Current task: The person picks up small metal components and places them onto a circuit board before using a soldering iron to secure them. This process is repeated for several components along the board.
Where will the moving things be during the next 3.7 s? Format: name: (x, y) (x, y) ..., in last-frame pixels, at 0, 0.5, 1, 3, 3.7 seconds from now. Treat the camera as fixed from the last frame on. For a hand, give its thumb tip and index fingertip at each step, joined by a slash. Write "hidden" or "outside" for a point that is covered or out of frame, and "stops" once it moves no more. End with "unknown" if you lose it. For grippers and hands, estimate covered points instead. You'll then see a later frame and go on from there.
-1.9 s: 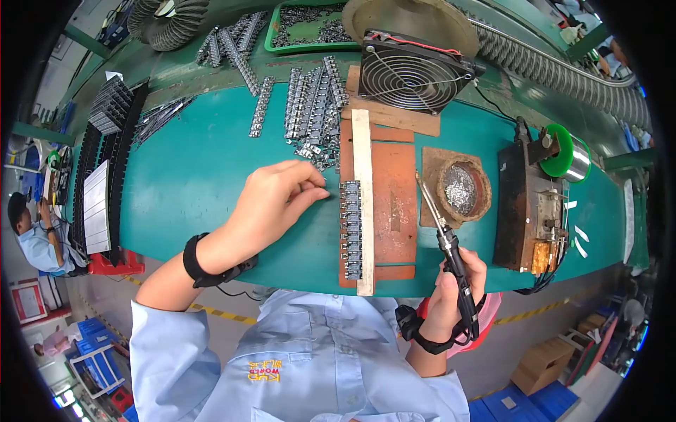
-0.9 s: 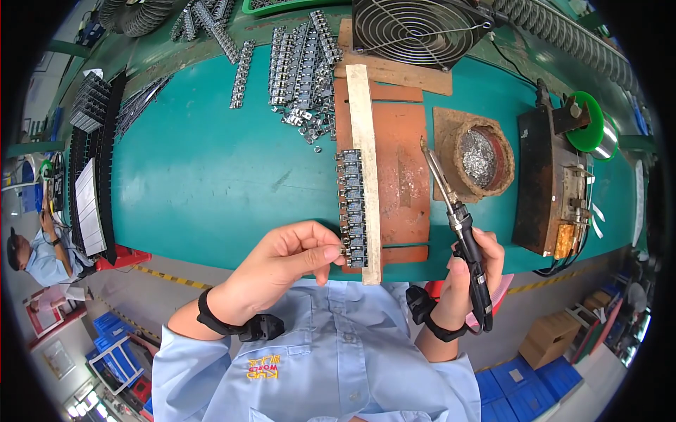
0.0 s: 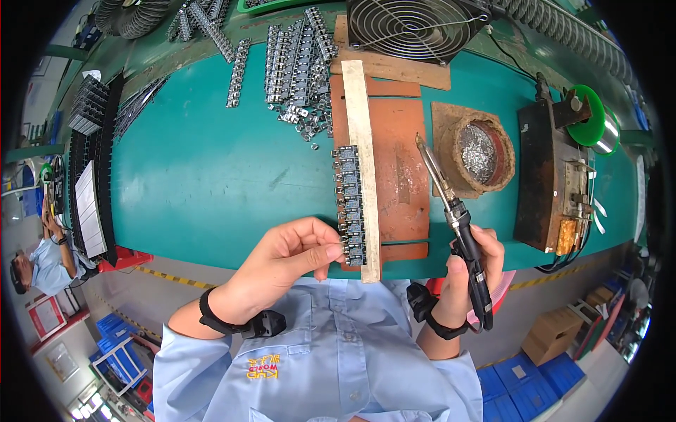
black soldering iron: (459, 220) (458, 220) (423, 226) (395, 217) (420, 227)
small metal component: (344, 249) (345, 248) (344, 249) (346, 250) (322, 275)
left hand: (338, 249)/(338, 250) (339, 249)/(339, 255) (337, 246)/(336, 256) (336, 248)/(341, 255) (309, 272)/(316, 267)
right hand: (447, 257)/(472, 228) (445, 256)/(473, 228) (397, 277)/(420, 255) (363, 256)/(376, 244) (363, 290)/(395, 269)

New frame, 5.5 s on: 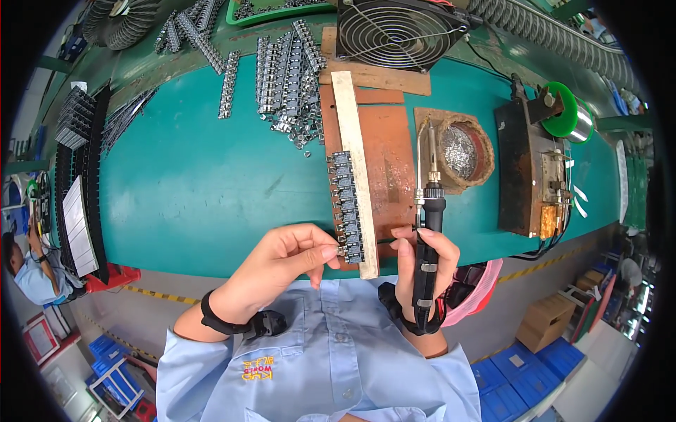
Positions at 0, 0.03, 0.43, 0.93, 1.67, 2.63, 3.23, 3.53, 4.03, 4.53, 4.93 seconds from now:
black soldering iron: (432, 211) (431, 211) (433, 214) (435, 218) (410, 308) (409, 311) (436, 295) (473, 233) (455, 214) (449, 215) (448, 212)
small metal component: (307, 154) (307, 154) (307, 154) (307, 154) (307, 154) (307, 154) (307, 154) (307, 154) (307, 154) (307, 184) (317, 259)

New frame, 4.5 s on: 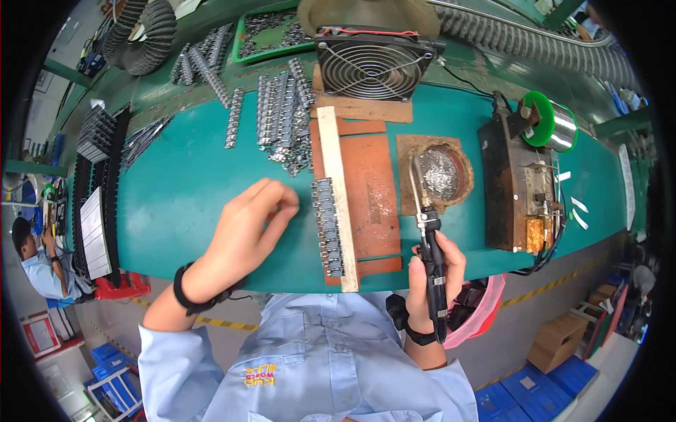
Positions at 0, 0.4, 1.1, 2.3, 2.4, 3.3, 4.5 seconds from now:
black soldering iron: (430, 234) (429, 231) (433, 234) (396, 331) (396, 330) (397, 327) (401, 332)
small metal component: (296, 207) (303, 273) (328, 274) (330, 274) (331, 273) hidden (328, 275)
left hand: (288, 214)/(288, 205) (296, 276)/(298, 271) (320, 275)/(317, 257) (326, 273)/(321, 248) (326, 273)/(321, 248) unknown
right hand: (411, 259)/(438, 234) (415, 261)/(442, 238) (419, 262)/(444, 241) (390, 359)/(416, 337) (391, 357)/(417, 336) (396, 358)/(417, 337) (394, 359)/(412, 344)

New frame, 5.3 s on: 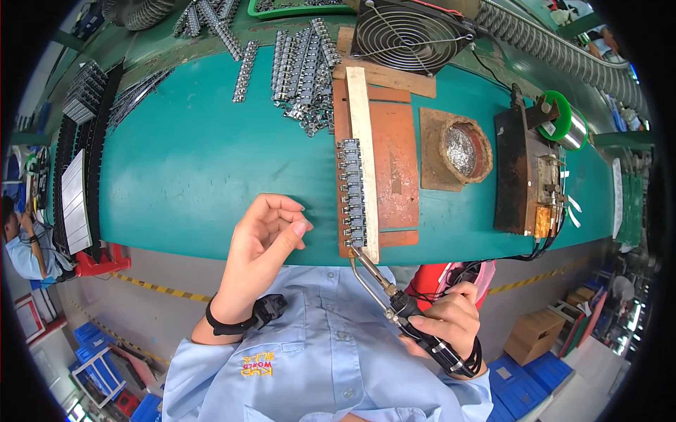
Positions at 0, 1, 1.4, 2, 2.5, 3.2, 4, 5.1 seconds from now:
black soldering iron: (406, 309) (457, 210) (453, 209) (461, 214) (451, 215) (443, 209) (439, 209) hidden
narrow circuit board strip: (352, 193) (352, 193) (352, 193) (354, 194) (359, 196) (248, 94) (188, 25) (192, 18)
narrow circuit board strip: (222, 31) (222, 31) (222, 31) (222, 31) (222, 31) (222, 31) (222, 31) (349, 206)
left hand: (303, 225)/(300, 210) (309, 214)/(310, 204) (338, 226)/(350, 213) (362, 239)/(354, 213) (367, 251)/(356, 218) (270, 165)/(257, 124) (223, 47)/(211, 57) (351, 222)/(339, 209)
right hand: (404, 330)/(414, 319) (440, 235)/(463, 214) (439, 221)/(461, 203) (447, 228)/(465, 208) (433, 235)/(457, 214) (428, 234)/(451, 214) (424, 231)/(447, 214) unknown

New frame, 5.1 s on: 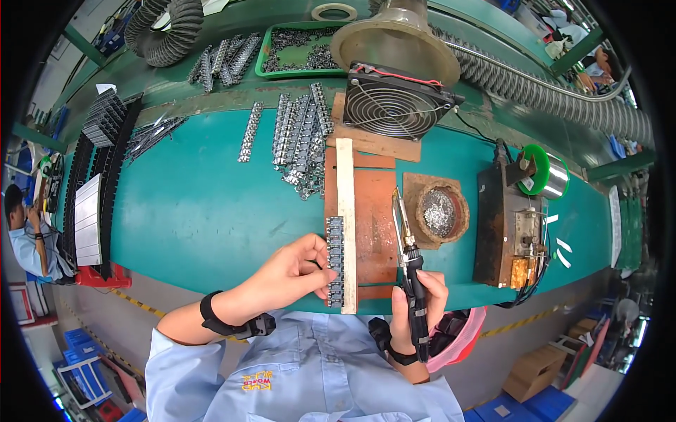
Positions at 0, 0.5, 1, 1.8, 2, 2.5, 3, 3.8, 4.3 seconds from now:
black soldering iron: hidden (412, 265) (411, 264) (406, 265) (397, 253) (397, 259) (411, 266) (434, 257) (433, 259)
left hand: (335, 276)/(326, 264) (337, 274)/(329, 264) (337, 280)/(325, 247) (342, 325)/(339, 242) (340, 319)/(341, 240) (339, 313)/(343, 241) (344, 338)/(345, 284) (312, 201)/(315, 184) (298, 220)/(301, 208)

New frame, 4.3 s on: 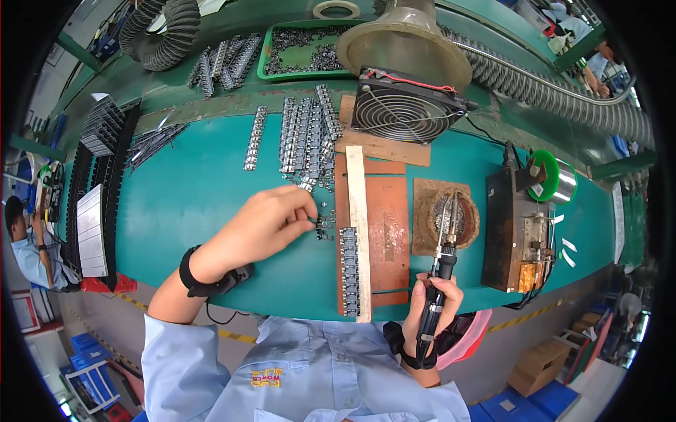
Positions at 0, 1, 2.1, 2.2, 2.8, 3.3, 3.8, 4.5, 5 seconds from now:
black soldering iron: (444, 266) (443, 269) (394, 284) (395, 285) (390, 287) (394, 290) (372, 276) (371, 276) (377, 278)
small metal component: (317, 223) (273, 272) (296, 287) (295, 287) (313, 286) (319, 295) (334, 319) (333, 319) (338, 312)
left hand: (308, 230)/(311, 218) (275, 277)/(276, 273) (289, 293)/(296, 286) (288, 293)/(295, 285) (304, 288)/(312, 281) (311, 295)/(319, 291) (324, 320)/(330, 312) (324, 320)/(332, 313) (330, 313)/(333, 306)
right hand: (419, 284)/(434, 280) (420, 288)/(433, 281) (351, 309)/(382, 304) (349, 309)/(380, 304) (347, 313)/(371, 307) (359, 324)/(387, 315) (343, 322)/(365, 309) (341, 322)/(361, 308) (346, 322)/(368, 310)

